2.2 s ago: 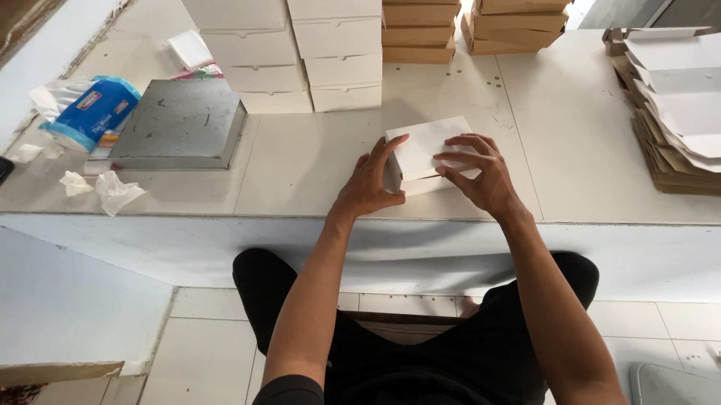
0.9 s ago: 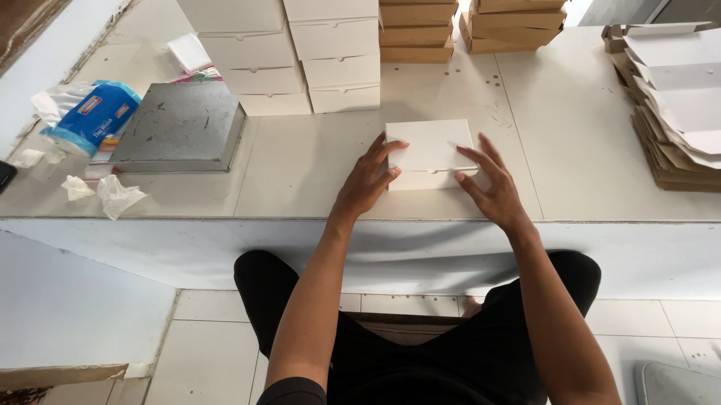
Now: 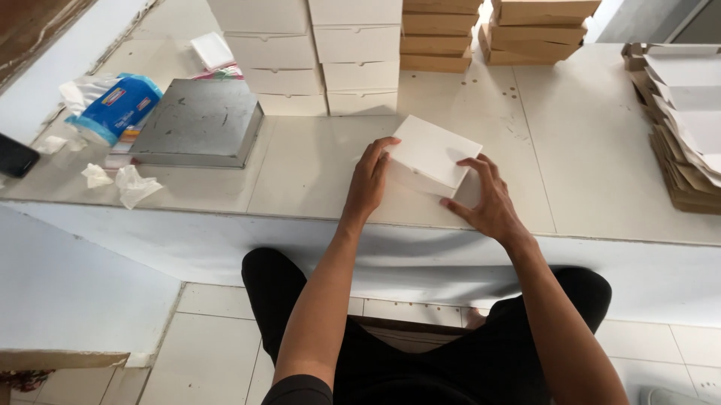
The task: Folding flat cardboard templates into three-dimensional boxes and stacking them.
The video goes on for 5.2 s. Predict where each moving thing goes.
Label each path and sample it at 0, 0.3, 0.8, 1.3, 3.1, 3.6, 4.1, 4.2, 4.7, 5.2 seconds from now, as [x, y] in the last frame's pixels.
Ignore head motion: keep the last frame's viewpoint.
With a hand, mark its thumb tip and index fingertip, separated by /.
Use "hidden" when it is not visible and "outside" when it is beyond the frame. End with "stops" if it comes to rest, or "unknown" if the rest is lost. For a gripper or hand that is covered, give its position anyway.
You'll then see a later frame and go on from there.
folded white cardboard box: [433, 154] [459, 121] [436, 81] stops
white cardboard box template: hidden hidden hidden hidden hidden hidden [646, 98] [616, 102] [574, 143] [603, 97]
white cardboard box template: hidden hidden hidden hidden hidden hidden outside [710, 175] [686, 168] [686, 168]
left hand: [385, 151]/[398, 140] [385, 152]/[385, 137] [392, 149]/[397, 143] [393, 156]/[402, 151] [386, 172]/[397, 164] [387, 171]/[398, 163] [396, 171]/[411, 164] [397, 172]/[411, 165] [399, 171]/[411, 165] [405, 163]/[417, 162]
right hand: [442, 208]/[460, 160] [478, 157]/[489, 122] [462, 103]/[467, 70] [641, 127]/[653, 109] unknown

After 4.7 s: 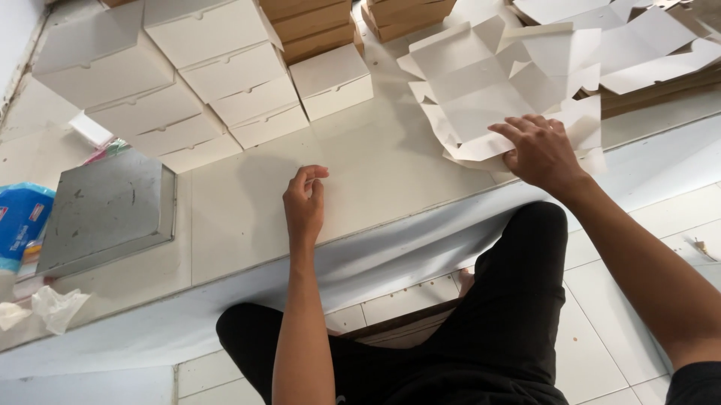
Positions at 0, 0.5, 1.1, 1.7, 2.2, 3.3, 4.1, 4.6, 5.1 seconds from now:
white cardboard box template: [473, 92] [469, 47] [364, 168] [372, 179] [378, 182] [379, 168] [375, 174] [368, 181] [373, 181]
white cardboard box template: [558, 79] [558, 79] [558, 79] [535, 103] hidden [596, 59] stops
left hand: [318, 184]/[327, 172] [317, 175]/[330, 168] [316, 187]/[302, 157] [316, 191]/[317, 163] [321, 196]/[324, 166] [325, 189]/[319, 161] [330, 186]/[319, 158] [347, 192]/[347, 175] [319, 182]/[314, 170]
right hand: [509, 150]/[491, 129] [524, 90]/[501, 75] [500, 192]/[493, 154] [565, 151]/[548, 146] outside [422, 139]/[424, 114] [408, 152]/[399, 129] [391, 169]/[385, 162] [415, 159]/[407, 137]

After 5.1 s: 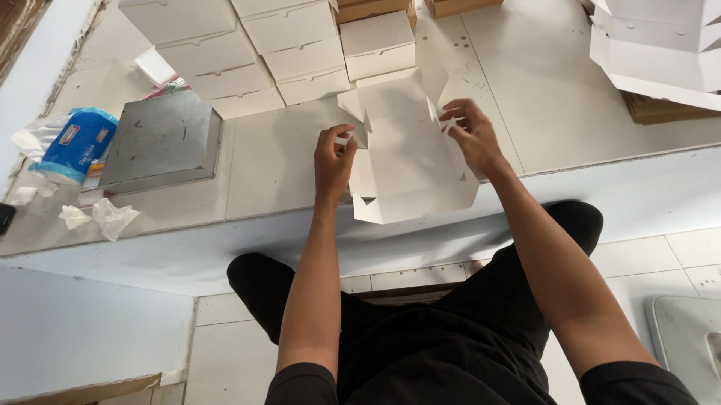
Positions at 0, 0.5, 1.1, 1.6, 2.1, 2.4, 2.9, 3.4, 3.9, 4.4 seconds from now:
white cardboard box template: [406, 146] [407, 148] [404, 145] [421, 151] [411, 148] [406, 147] [397, 140] [400, 143] [400, 138] [398, 129]
left hand: [355, 140]/[352, 128] [352, 141]/[349, 130] [384, 164]/[391, 163] [378, 177]/[386, 168] [410, 225]/[387, 197] [398, 220]/[388, 190] [399, 186]/[388, 165] [392, 155]/[374, 133] [404, 206]/[412, 178] [396, 171]/[393, 138]
right hand: [450, 131]/[446, 108] [455, 113]/[446, 131] [434, 140]/[434, 153] [476, 119]/[461, 120] [486, 115]/[471, 125] [419, 189]/[414, 179] [425, 169]/[427, 149] [413, 137]/[417, 118] [422, 146]/[422, 124] [413, 162]/[400, 138]

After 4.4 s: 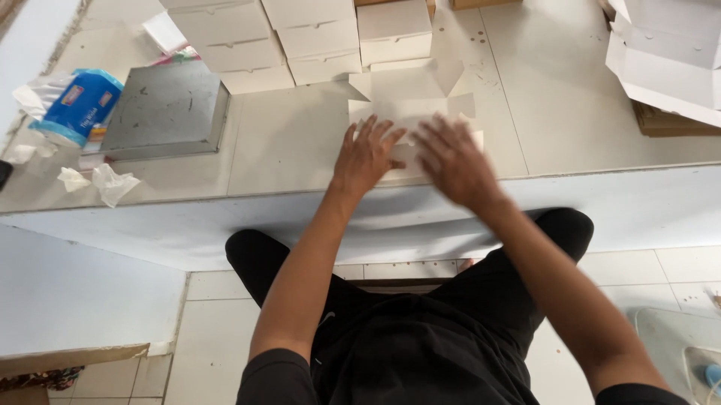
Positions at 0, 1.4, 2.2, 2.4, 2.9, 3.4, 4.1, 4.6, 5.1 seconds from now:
white cardboard box template: [409, 121] [413, 133] [410, 136] [411, 137] [419, 144] [426, 158] [395, 143] [406, 143] [404, 147]
left hand: [403, 164]/[403, 131] [387, 199]/[383, 179] [368, 198]/[365, 191] [366, 204]/[363, 196] [378, 221]/[380, 207] [363, 205]/[366, 193] [353, 184]/[351, 168] [397, 123]/[393, 82] [391, 148]/[390, 128]
right hand: [421, 156]/[411, 131] [443, 193]/[458, 179] [451, 198]/[464, 188] [446, 210]/[462, 191] [490, 207]/[528, 186] [486, 184]/[494, 160] [427, 137]/[424, 116] [423, 139]/[426, 116] [422, 136]/[435, 107]

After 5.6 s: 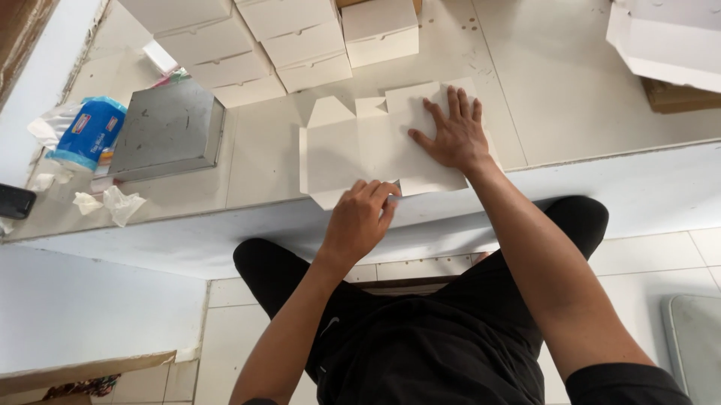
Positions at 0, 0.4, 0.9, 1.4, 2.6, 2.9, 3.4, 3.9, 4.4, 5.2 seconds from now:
left hand: [396, 204]/[395, 198] [376, 167]/[381, 164] [394, 230]/[397, 206] [381, 211]/[379, 194] [340, 181]/[335, 170] [341, 122]/[336, 93] [345, 155]/[345, 132] [312, 160]/[291, 142] [345, 164]/[328, 147] [307, 185]/[313, 170]

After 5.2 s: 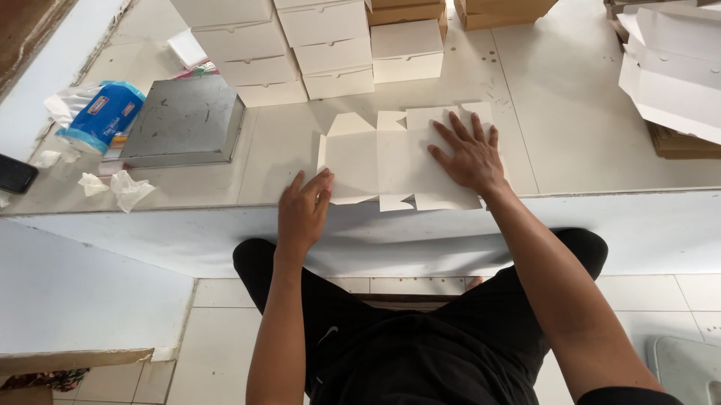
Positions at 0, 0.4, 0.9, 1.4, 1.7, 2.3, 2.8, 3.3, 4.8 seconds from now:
white cardboard box template: [406, 159] [407, 160] [415, 185] [423, 180] [421, 176] [406, 174] [392, 168] [391, 164] [453, 145]
left hand: [328, 189]/[333, 176] [318, 186]/[314, 178] [392, 206]/[393, 192] [393, 190]/[405, 177] [386, 185]/[401, 173] [402, 183]/[406, 173] [439, 184]/[427, 187] [447, 182]/[433, 187] [412, 177]/[416, 167]
right hand: [430, 145]/[434, 126] [433, 151]/[437, 128] [430, 194]/[462, 182] [414, 145]/[412, 124] [458, 138]/[459, 120] [460, 183]/[460, 176] [476, 203]/[469, 190] [453, 218]/[458, 208] [468, 173]/[470, 165]

